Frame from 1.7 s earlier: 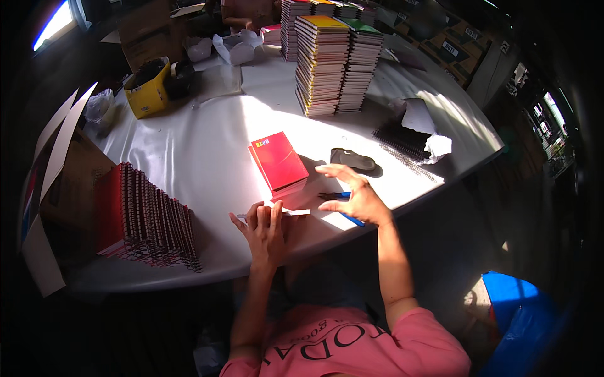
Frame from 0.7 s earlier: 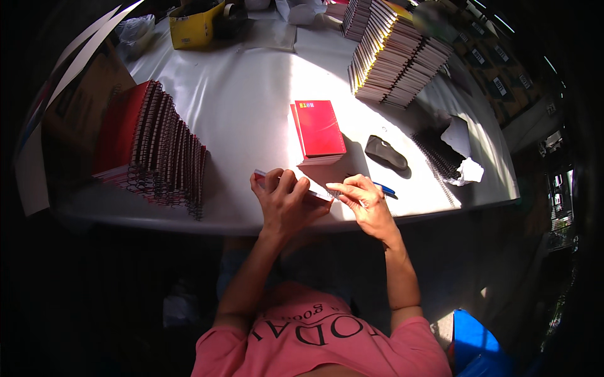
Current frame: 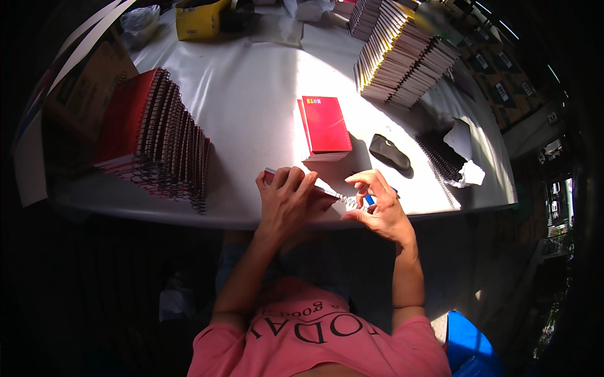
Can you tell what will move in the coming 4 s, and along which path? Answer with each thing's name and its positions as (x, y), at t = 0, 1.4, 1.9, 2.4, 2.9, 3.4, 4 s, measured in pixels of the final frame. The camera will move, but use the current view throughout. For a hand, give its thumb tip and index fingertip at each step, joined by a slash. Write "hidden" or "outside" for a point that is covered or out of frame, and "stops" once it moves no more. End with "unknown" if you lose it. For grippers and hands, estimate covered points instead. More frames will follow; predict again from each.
blue-handled pliers: (370, 200) (370, 200) (370, 200) (370, 200) (370, 200) (322, 205) (371, 189)
dark rubber pad: (390, 153) (359, 207) (314, 207) (296, 183) (390, 148) stops
red notebook: (304, 190) (308, 190) (295, 189) (307, 200) (309, 187) (296, 182) (290, 176)
black spiral coil: (354, 204) (350, 211) (343, 218) (326, 207) (318, 172) (305, 173) (293, 157)
left hand: (330, 202)/(317, 177) (319, 200)/(301, 178) (321, 203)/(285, 172) (317, 199)/(282, 173) (291, 180)/(277, 160) (290, 188)/(252, 165) (263, 176)/(215, 155)
right hand: (349, 200)/(347, 182) (353, 202)/(344, 195) (341, 195)/(328, 188) (323, 184)/(312, 177) (369, 191)/(378, 171) (317, 224)/(316, 198) (366, 198)/(370, 182)

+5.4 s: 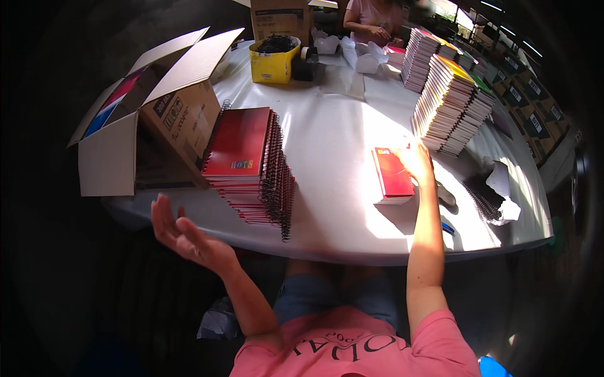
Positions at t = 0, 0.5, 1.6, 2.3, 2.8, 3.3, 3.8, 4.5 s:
dark rubber pad: (444, 195) (444, 195) (444, 195) (444, 195) (444, 195) (444, 195) (434, 185) (402, 234)
red notebook: (394, 172) (367, 218) (362, 227) (366, 229) (367, 229) (367, 227) (367, 231) (364, 232)
black spiral coil: hidden hidden (407, 227) (405, 231) (413, 244) (413, 234) (412, 250) (405, 249)
left hand: (179, 221)/(158, 204) (401, 241)/(405, 218) (386, 232)/(375, 223) (384, 234)/(373, 216) (381, 235)/(371, 221) (382, 234)/(369, 221) (382, 239)/(368, 224) (381, 241)/(367, 226)
right hand: (385, 146)/(392, 136) (397, 225)/(395, 213) (407, 226)/(403, 221) (404, 231)/(402, 223) (443, 203)/(446, 190) (406, 236)/(402, 231) (443, 196)/(443, 186) (408, 230)/(402, 224)

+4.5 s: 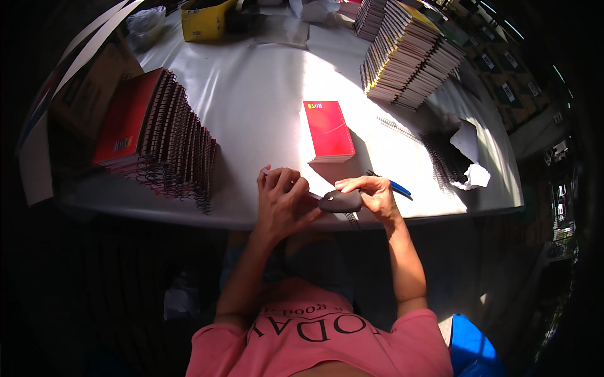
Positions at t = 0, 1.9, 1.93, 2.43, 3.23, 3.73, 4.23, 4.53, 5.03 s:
blue-handled pliers: (395, 187) (395, 187) (395, 187) (395, 187) (395, 187) (395, 187) (367, 201) (315, 209) (332, 214)
dark rubber pad: (341, 202) (338, 213) (350, 212) (364, 194) (308, 185) (401, 152) stops
red notebook: (302, 195) (309, 190) (309, 191) (316, 201) (318, 205) (322, 202) (297, 181) (292, 184) (283, 182)
black spiral coil: (350, 217) (348, 190) (333, 189) (345, 212) (327, 207) (332, 197) (306, 173) (307, 175) (296, 169)
left hand: (321, 207)/(302, 190) (317, 196)/(303, 183) (319, 197)/(303, 184) (318, 203)/(286, 177) (317, 208)/(285, 177) (303, 187)/(291, 169) (290, 189)/(244, 163) (291, 191)/(247, 170) (287, 189)/(238, 176)
right hand: (353, 194)/(345, 186) (331, 237)/(338, 217) (336, 240)/(342, 221) (342, 201)/(336, 189) (312, 186)/(307, 177) (407, 166)/(412, 148) (363, 206)/(364, 185) (313, 226)/(310, 201) (332, 218)/(327, 197)

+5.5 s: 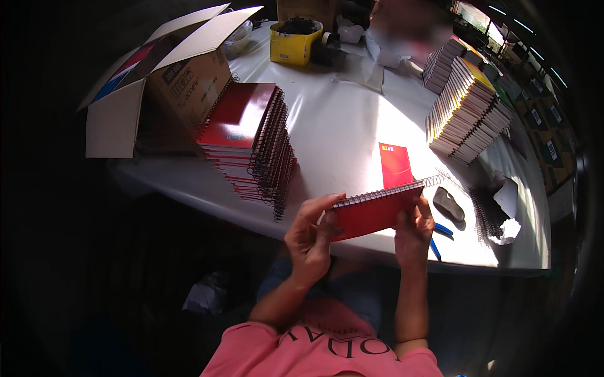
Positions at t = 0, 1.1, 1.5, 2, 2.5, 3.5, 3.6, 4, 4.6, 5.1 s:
dark rubber pad: (448, 205) (448, 205) (448, 205) (448, 205) (448, 205) (448, 205) (448, 205) (448, 205) (445, 201) (393, 233)
red notebook: (375, 213) (241, 110) stops
red notebook: (396, 165) (396, 165) (396, 165) (404, 172) (384, 226) (374, 217) (374, 217) (373, 213) (372, 220) (370, 222)
black spiral coil: (387, 192) (213, 105) (213, 105) hidden hidden hidden hidden hidden hidden hidden
black spiral coil: (452, 179) (452, 179) (452, 179) (452, 179) (452, 179) (407, 235) (406, 237) (404, 242) (406, 247) (406, 252)
left hand: (331, 216)/(331, 192) (231, 140)/(208, 116) (192, 162)/(162, 144) (382, 231)/(383, 203) (389, 243)/(389, 217) (389, 229)/(380, 211) (390, 230)/(380, 212) (388, 227)/(376, 208) (383, 232)/(366, 214) (376, 235)/(365, 216)
right hand: (398, 214)/(407, 190) (289, 57)/(282, 49) (368, 108)/(381, 91) (410, 189)/(420, 175) (454, 178)/(461, 164) (399, 235)/(397, 223) (400, 234)/(395, 225) (392, 247)/(396, 219) (447, 212)/(452, 192) (401, 232)/(395, 227)

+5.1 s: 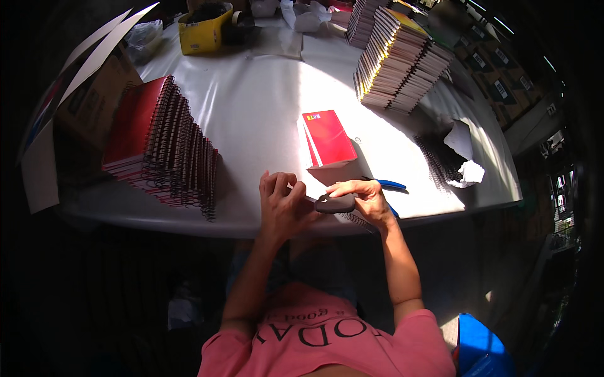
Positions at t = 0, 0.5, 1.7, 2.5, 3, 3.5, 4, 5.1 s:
blue-handled pliers: (388, 187) (388, 187) (388, 187) (328, 215) (322, 229) (384, 189) stops
dark rubber pad: (335, 204) (345, 189) (382, 146) (389, 158) stops
red notebook: (304, 200) (310, 201) (316, 200) (297, 188) (296, 176) (281, 185) (134, 126) (131, 123)
red notebook: (329, 138) (329, 138) (329, 138) (329, 138) (329, 138) (329, 138) (329, 138) (341, 146)
black spiral coil: (357, 220) (346, 213) (325, 194) (311, 175) (309, 172) (291, 155) (161, 113) (154, 117)
left hand: (320, 208)/(301, 192) (320, 205)/(299, 185) (298, 187)/(282, 178) (298, 201)/(287, 194) (297, 204)/(287, 199) (234, 210)/(222, 187) (105, 163)/(99, 141) (330, 222)/(310, 189)
right hand: (345, 201)/(337, 197) (345, 196)/(338, 182) (391, 159)/(388, 142) (320, 228)/(318, 204) (326, 235)/(315, 221) (319, 183)/(333, 139) (152, 86)/(159, 65) (349, 152)/(358, 133)

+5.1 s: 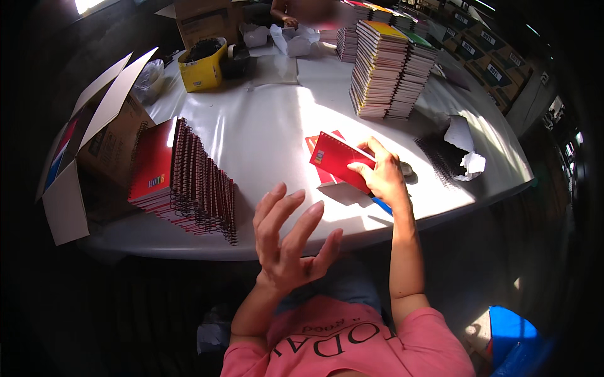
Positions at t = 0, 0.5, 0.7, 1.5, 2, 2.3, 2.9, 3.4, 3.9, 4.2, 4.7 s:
dark rubber pad: (405, 170) (405, 170) (405, 170) (405, 170) (405, 170) (387, 163) (378, 216) (356, 227) (325, 213) (325, 210) (336, 160)
red notebook: (343, 162) (348, 209) (349, 204) (328, 212) (328, 216) (327, 219) (326, 222) (320, 218) (318, 221) (327, 225) (328, 217)
black spiral coil: hidden hidden hidden (360, 207) (369, 215) (373, 228) (376, 235) (378, 238) (358, 231) (354, 231) (340, 210)
left hand: (338, 231)/(313, 204) (365, 222)/(336, 192) (368, 210)/(334, 188) (352, 216)/(322, 210) (347, 222)/(328, 206) (343, 225)/(324, 211) (345, 229)/(322, 215) (340, 229)/(314, 213) (334, 223)/(299, 201) (331, 214)/(296, 196) (311, 212)/(303, 204)
right hand: (354, 165)/(360, 147) (436, 151)/(445, 138) (429, 150)/(433, 145) (365, 206)/(360, 202) (364, 221)/(360, 193) (382, 182)/(379, 168) (373, 220)/(371, 212) (366, 219)/(353, 220) (347, 211)/(331, 206) (344, 209)/(328, 202) (376, 180)/(384, 156)

